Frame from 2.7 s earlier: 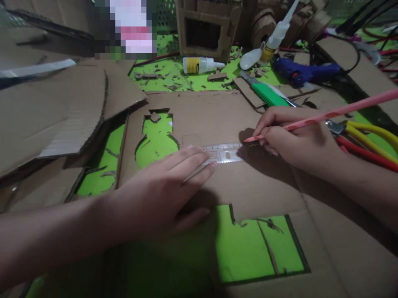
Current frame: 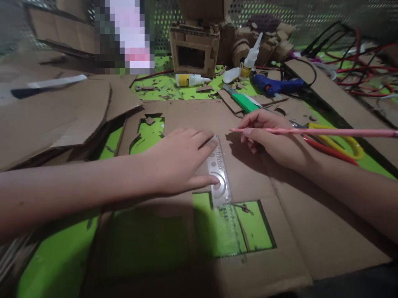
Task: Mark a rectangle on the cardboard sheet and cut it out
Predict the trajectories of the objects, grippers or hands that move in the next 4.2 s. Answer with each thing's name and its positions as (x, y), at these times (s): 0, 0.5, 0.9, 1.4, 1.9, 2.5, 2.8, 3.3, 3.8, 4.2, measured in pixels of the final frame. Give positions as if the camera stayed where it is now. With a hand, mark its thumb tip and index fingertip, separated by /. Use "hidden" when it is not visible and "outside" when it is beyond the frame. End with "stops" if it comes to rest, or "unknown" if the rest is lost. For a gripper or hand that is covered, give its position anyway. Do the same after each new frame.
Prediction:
clear plastic ruler: (224, 195) (228, 193) (229, 195) (229, 197) (230, 198) (230, 199) (230, 200) (225, 162) (212, 179) (214, 181)
pink pencil: (316, 132) (293, 138) (289, 139) (292, 141) (293, 150) (294, 159) (296, 158) (298, 145) (298, 201) (301, 199)
left hand: (219, 179)/(215, 143) (226, 183)/(222, 150) (224, 181)/(223, 149) (227, 185)/(224, 147) (225, 186)/(225, 148) (224, 185)/(224, 149) (223, 187)/(223, 148) (181, 182)/(188, 154) (160, 203)/(165, 199) (130, 204)/(178, 195)
right hand: (239, 131)/(239, 130) (238, 141)/(237, 143) (234, 140)/(234, 144) (233, 139)/(234, 144) (240, 149)/(238, 156) (247, 165)/(250, 171) (246, 165)/(249, 173) (247, 139)/(234, 142) (247, 181)/(232, 179) (255, 184)/(242, 178)

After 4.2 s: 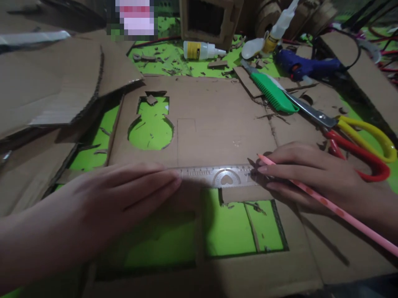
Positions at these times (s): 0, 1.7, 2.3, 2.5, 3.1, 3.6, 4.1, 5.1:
pink pencil: (327, 204) (322, 199) (324, 199) (325, 200) (324, 200) (324, 198) (266, 120) (263, 103)
left hand: (129, 196)/(186, 191) (133, 201)/(177, 187) (133, 199)/(181, 184) (135, 200)/(181, 186) (138, 203)/(180, 186) (147, 203)/(185, 188) (161, 201)/(186, 189) (165, 201)/(183, 194)
right hand: (269, 181)/(257, 174) (267, 178)/(255, 171) (268, 177)/(255, 172) (268, 178)/(257, 172) (267, 177)/(254, 173) (268, 178)/(254, 171) (192, 153)/(192, 164) (203, 160)/(204, 167)

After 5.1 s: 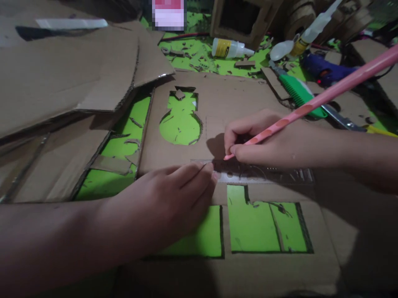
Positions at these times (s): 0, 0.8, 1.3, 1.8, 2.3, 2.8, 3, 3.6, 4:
clear plastic ruler: (251, 172) (253, 172) (245, 184) (235, 181) (235, 180) (236, 183) (235, 184) (233, 183) (232, 187)
pink pencil: (314, 103) (353, 136) (392, 121) outside outside (327, 9) (327, 12) outside (279, 60)
left hand: (198, 193)/(208, 188) (201, 198)/(217, 182) (209, 187)/(203, 191) (205, 188)/(214, 162) (206, 188)/(214, 162) (203, 205)/(218, 165) (204, 205)/(219, 165) (193, 199)/(211, 167) (190, 195)/(200, 171)
right hand: (233, 156)/(237, 163) (282, 156)/(287, 163) (287, 134)/(297, 143) unknown

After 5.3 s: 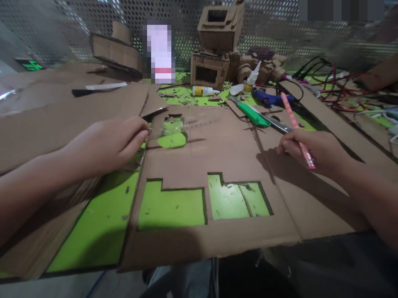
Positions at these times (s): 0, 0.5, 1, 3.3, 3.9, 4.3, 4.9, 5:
clear plastic ruler: (185, 126) (127, 90) outside outside (194, 124) (199, 137) (207, 134) (208, 129)
pink pencil: (297, 130) (294, 130) (292, 129) (208, 165) (255, 102) (237, 121) (242, 116) (244, 111)
cardboard sheet with cut-outs: (223, 161) (224, 159) (233, 148) (206, 171) (211, 173) stops
left hand: (148, 135)/(144, 142) (156, 152)/(137, 142) (151, 112)/(130, 105) (91, 77)/(96, 103) (172, 138)/(170, 128) (178, 138)/(179, 126) (173, 140)/(179, 127) (173, 141)/(180, 129)

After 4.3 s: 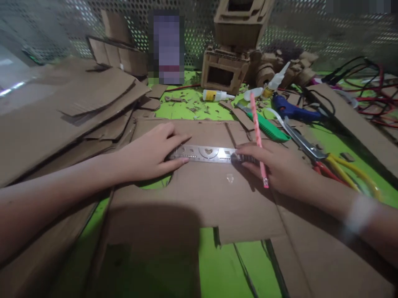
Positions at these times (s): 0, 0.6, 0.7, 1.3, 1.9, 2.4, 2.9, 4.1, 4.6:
clear plastic ruler: (210, 154) (220, 150) (221, 144) (226, 137) (222, 138) (224, 136) (219, 134) (216, 132) (215, 132)
pink pencil: (259, 139) (265, 134) (268, 127) (274, 123) (267, 127) (272, 123) (264, 127) (274, 124) (283, 133)
left hand: (187, 158)/(187, 137) (180, 160)/(187, 141) (180, 163)/(188, 143) (180, 176)/(188, 146) (185, 170)/(190, 141) (185, 169)/(184, 139) (185, 170)/(182, 136) (183, 167)/(180, 133) (182, 168)/(180, 134)
right hand: (243, 161)/(236, 159) (249, 159)/(241, 153) (251, 153)/(243, 150) (255, 148)/(246, 143) (249, 152)/(240, 146) (255, 146)/(245, 141) (253, 145)/(239, 136) (258, 141)/(247, 137) (259, 143)/(254, 148)

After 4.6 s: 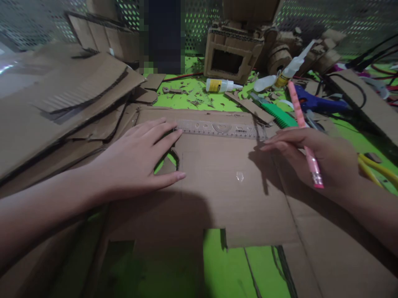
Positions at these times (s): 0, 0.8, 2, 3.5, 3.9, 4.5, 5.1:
pink pencil: (305, 132) (276, 128) (274, 136) (299, 124) (309, 95) (297, 105) (293, 109)
right hand: (273, 143)/(266, 149) (258, 148)/(246, 131) (257, 153)/(244, 136) (315, 112)/(290, 129) (246, 103)/(239, 106) (219, 127)/(221, 130) (216, 127)/(221, 131)

